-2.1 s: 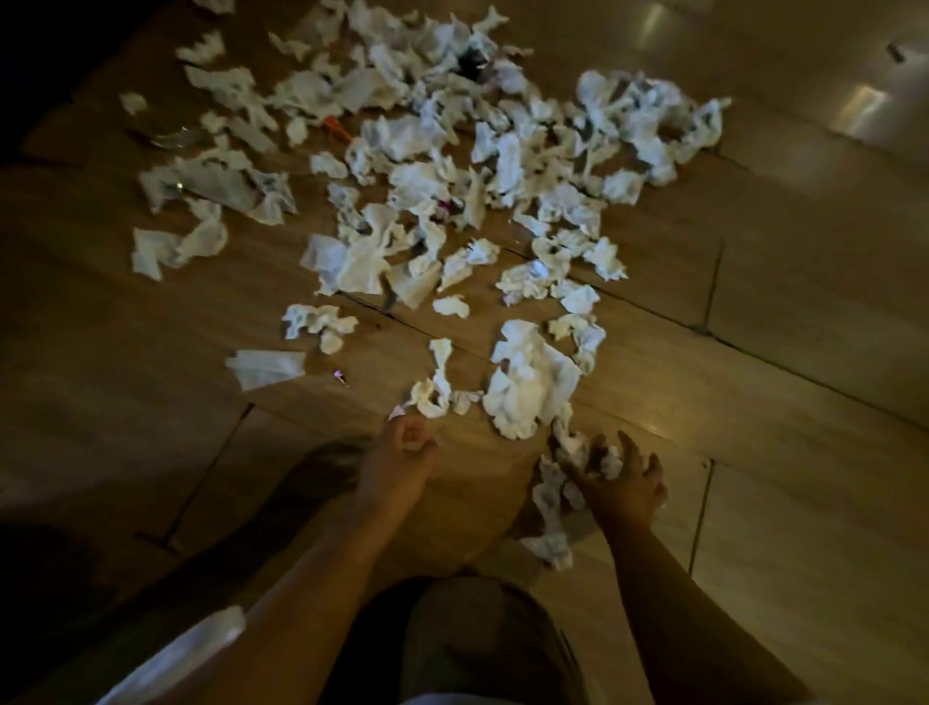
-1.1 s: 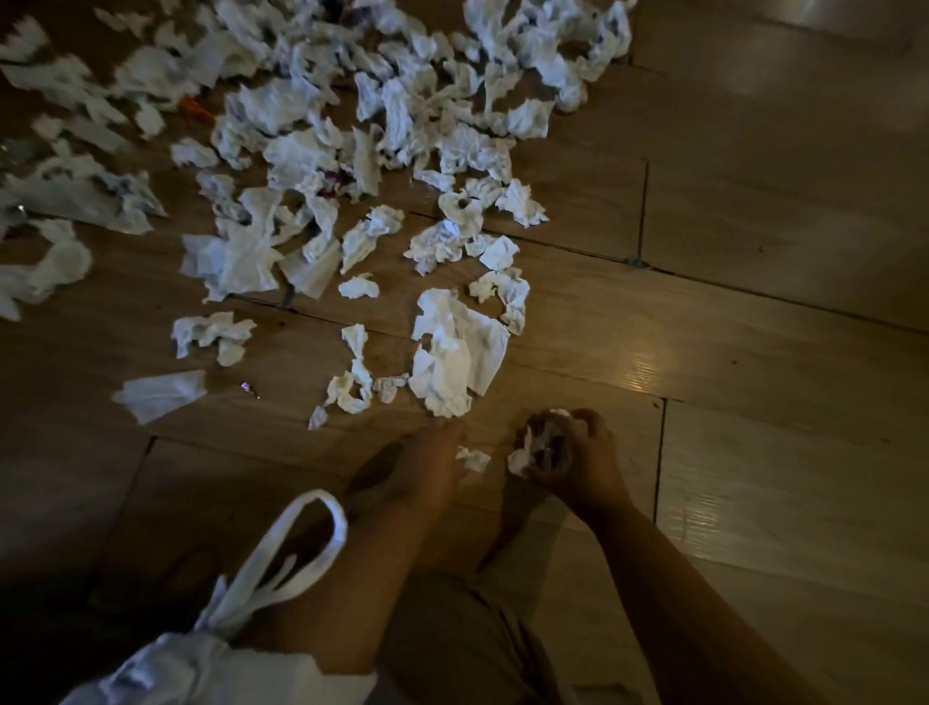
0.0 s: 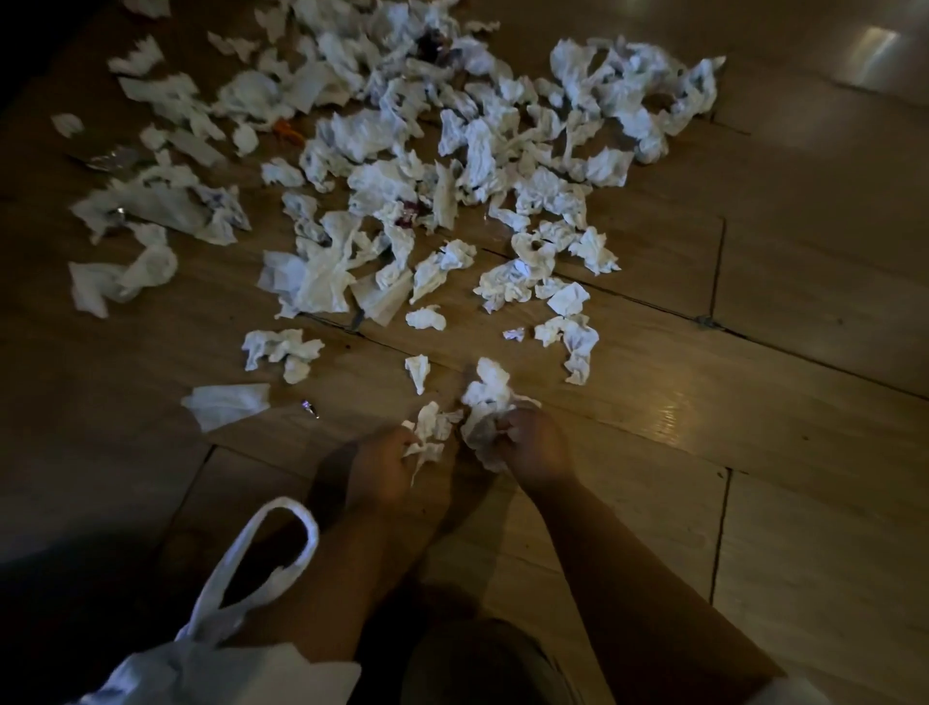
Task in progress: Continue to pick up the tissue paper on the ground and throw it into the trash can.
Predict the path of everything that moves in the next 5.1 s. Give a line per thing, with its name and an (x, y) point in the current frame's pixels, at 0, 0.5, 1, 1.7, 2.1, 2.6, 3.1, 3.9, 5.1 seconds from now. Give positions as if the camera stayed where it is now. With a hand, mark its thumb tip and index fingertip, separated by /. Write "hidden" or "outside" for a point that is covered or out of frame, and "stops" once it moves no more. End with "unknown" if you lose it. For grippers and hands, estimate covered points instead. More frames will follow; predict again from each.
crumpled white tissue bunch: (491, 410) (404, 425) (454, 442) outside hidden hidden hidden hidden hidden
small white tissue wad: (430, 432) (277, 423) (279, 421) outside hidden outside hidden hidden hidden
left hand: (417, 445)/(416, 435) (259, 434)/(260, 431) (262, 422)/(258, 411) outside unknown
right hand: (500, 429)/(500, 427) (409, 435)/(401, 407) (459, 458)/(471, 424) outside/(17, 411) unknown

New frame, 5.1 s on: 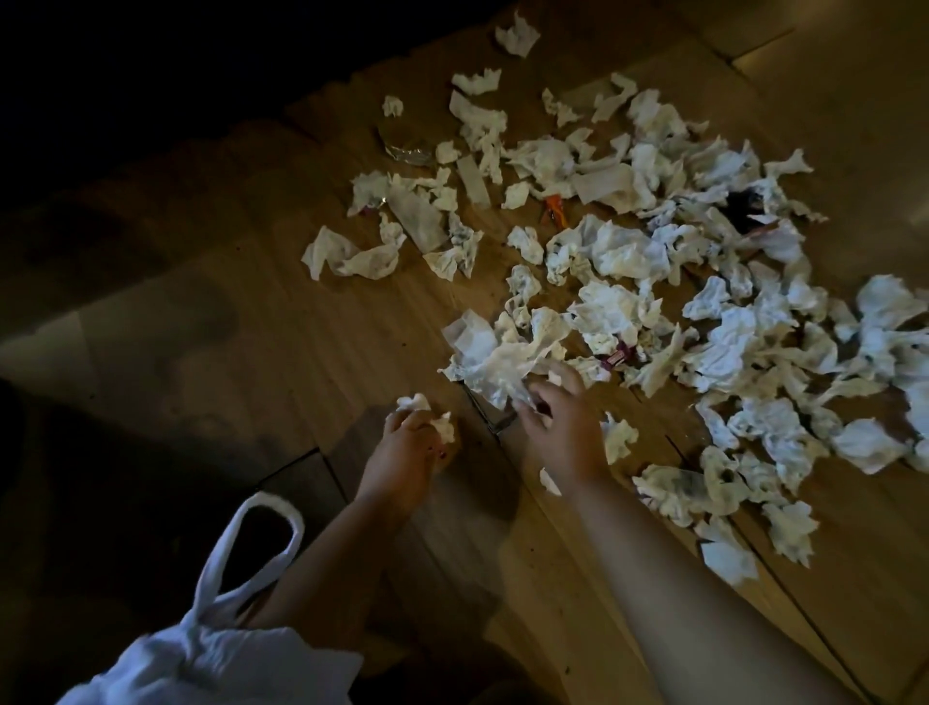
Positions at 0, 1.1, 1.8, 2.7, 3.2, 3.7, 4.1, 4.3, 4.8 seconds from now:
crumpled white tissue bunch: (508, 363) (565, 438) (0, 459) outside outside hidden hidden hidden hidden
small white tissue wad: (427, 417) (479, 433) outside outside hidden hidden hidden hidden hidden
crumpled white tissue bunch: hidden hidden hidden hidden hidden outside (744, 615) (707, 583) (749, 554)
left hand: (432, 442)/(442, 422) (478, 446)/(482, 434) outside outside outside (483, 584)/(485, 540) (611, 582)/(618, 577) (591, 560)/(584, 529) (578, 516)/(590, 472)
right hand: (519, 398)/(523, 372) (577, 456)/(598, 431) outside/(40, 414) outside outside (585, 552)/(568, 547) (700, 626)/(724, 569) (645, 601)/(663, 543) (727, 563)/(733, 532)

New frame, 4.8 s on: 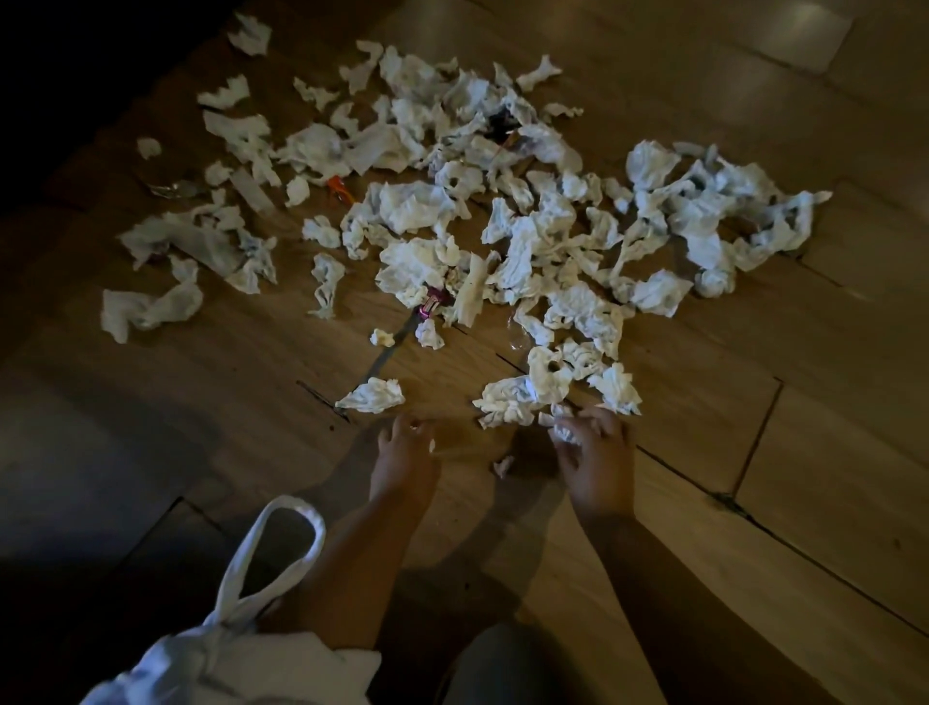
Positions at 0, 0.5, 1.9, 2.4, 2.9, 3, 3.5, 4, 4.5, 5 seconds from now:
crumpled white tissue bunch: (563, 424) (513, 396) (575, 321) (552, 350) (560, 345) (561, 343) (464, 352) outside hidden hidden
small white tissue wad: (372, 395) (388, 397) (512, 465) (414, 318) (465, 319) (463, 324) (338, 381) outside outside hidden
left hand: (431, 455)/(435, 413) (408, 408)/(380, 350) (510, 457)/(515, 438) (426, 321)/(411, 267) (450, 329)/(456, 318) (443, 330)/(450, 319) (340, 398)/(332, 382) outside unknown
right hand: (563, 439)/(564, 412) (510, 422)/(509, 396) (571, 337)/(611, 283) (560, 370)/(557, 344) (559, 365)/(558, 367) (557, 361)/(557, 358) (440, 356)/(466, 341) outside unknown

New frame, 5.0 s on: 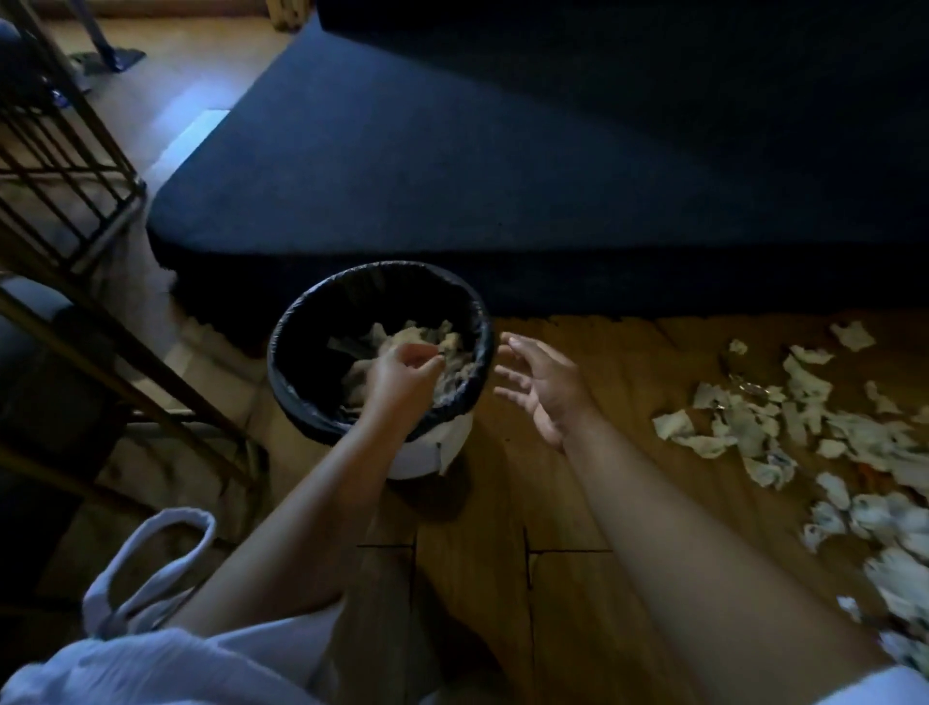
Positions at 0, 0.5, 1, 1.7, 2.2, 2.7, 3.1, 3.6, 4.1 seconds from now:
crumpled white tissue bunch: hidden outside outside outside outside (905, 657) (903, 633) (656, 435) (410, 291)
small white tissue wad: (925, 595) (925, 595) (925, 595) outside (912, 613) (790, 572) (781, 565) (539, 400) (372, 334)
left hand: (442, 350)/(435, 345) (844, 569)/(825, 557) (928, 681)/(907, 622) outside (921, 630)/(919, 601) (821, 592)/(800, 553) (810, 576)/(795, 548) (558, 415)/(560, 392) (377, 322)/(363, 315)
right hand: (511, 341)/(499, 338) (902, 617)/(885, 610) outside outside outside (867, 645)/(862, 637) (858, 631)/(856, 612) (615, 419)/(622, 396) (423, 299)/(437, 297)

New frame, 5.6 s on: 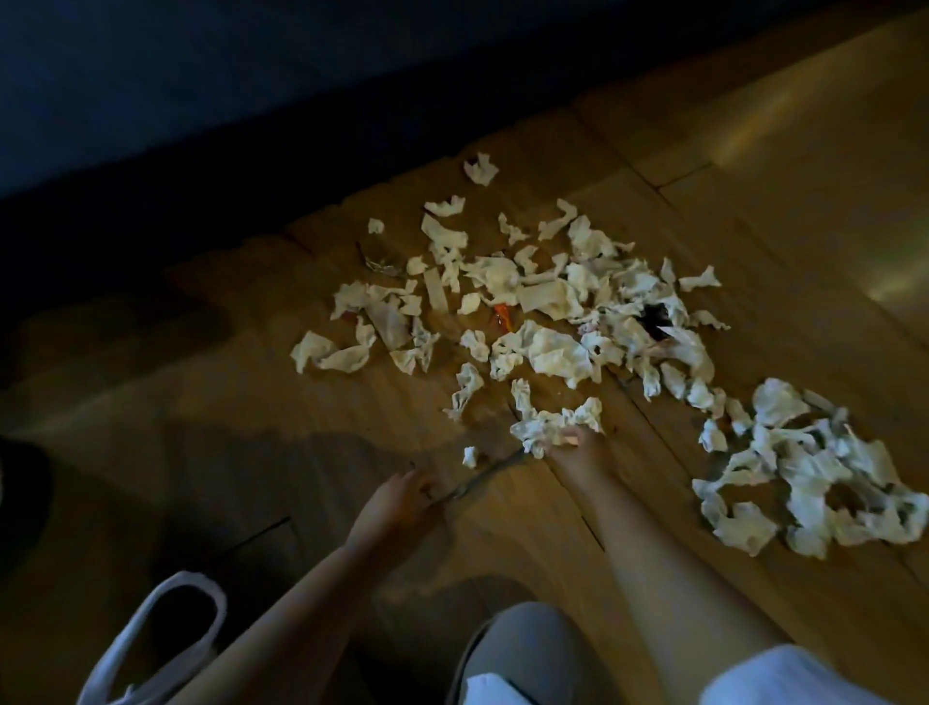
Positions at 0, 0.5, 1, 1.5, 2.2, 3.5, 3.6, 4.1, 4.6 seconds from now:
large white tissue bunch: (555, 424) (525, 424) (544, 350) (538, 381) (583, 341) (486, 450) (488, 449) (465, 455) (473, 429)
small white tissue wad: (464, 390) (464, 390) (465, 389) (474, 398) (479, 400) (397, 469) (399, 477) (401, 472) (386, 477)
dark red plastic wrapper: (655, 320) (655, 320) (655, 320) (655, 320) (641, 328) (550, 403) (550, 398) (514, 415) hidden
left hand: (444, 494)/(441, 480) (465, 453)/(462, 425) (478, 432)/(479, 422) (475, 406)/(482, 392) (478, 403)/(486, 392) (411, 476)/(407, 459) (412, 483)/(407, 467) (411, 479)/(409, 459) (392, 487)/(388, 467)
right hand: (547, 451)/(562, 435) (527, 445)/(528, 422) (561, 352)/(572, 345) (554, 400)/(541, 375) (579, 368)/(591, 348) (493, 447)/(511, 406) (516, 430)/(530, 406) (457, 464)/(502, 387) (478, 450)/(500, 435)

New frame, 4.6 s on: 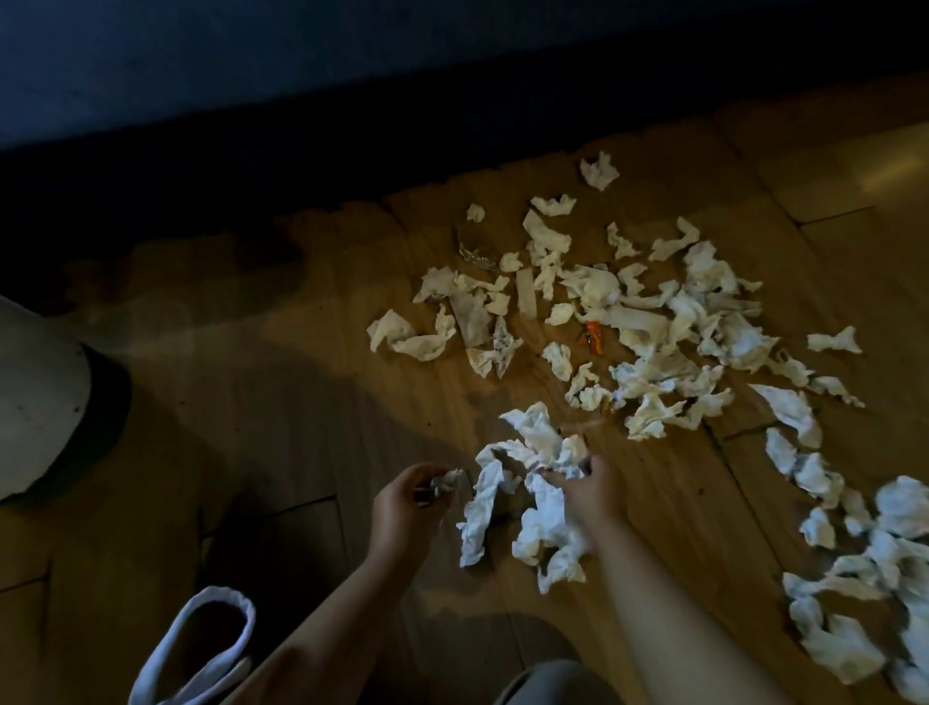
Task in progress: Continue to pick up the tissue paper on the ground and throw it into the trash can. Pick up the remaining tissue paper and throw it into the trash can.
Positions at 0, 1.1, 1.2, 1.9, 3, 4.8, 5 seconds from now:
large white tissue bunch: (544, 454) outside outside outside outside hidden hidden
small white tissue wad: (444, 484) outside outside outside hidden hidden hidden
small crumpled white tissue: (586, 388) (586, 388) (586, 388) (586, 388) (586, 388) (572, 392) (566, 404)
left hand: (450, 497)/(450, 475) outside outside outside (61, 454)/(100, 431) (488, 532)/(508, 518) (486, 515)/(501, 506)
right hand: (545, 478)/(570, 465) outside outside outside (191, 451)/(175, 438) (564, 404)/(565, 386) (565, 411)/(562, 398)

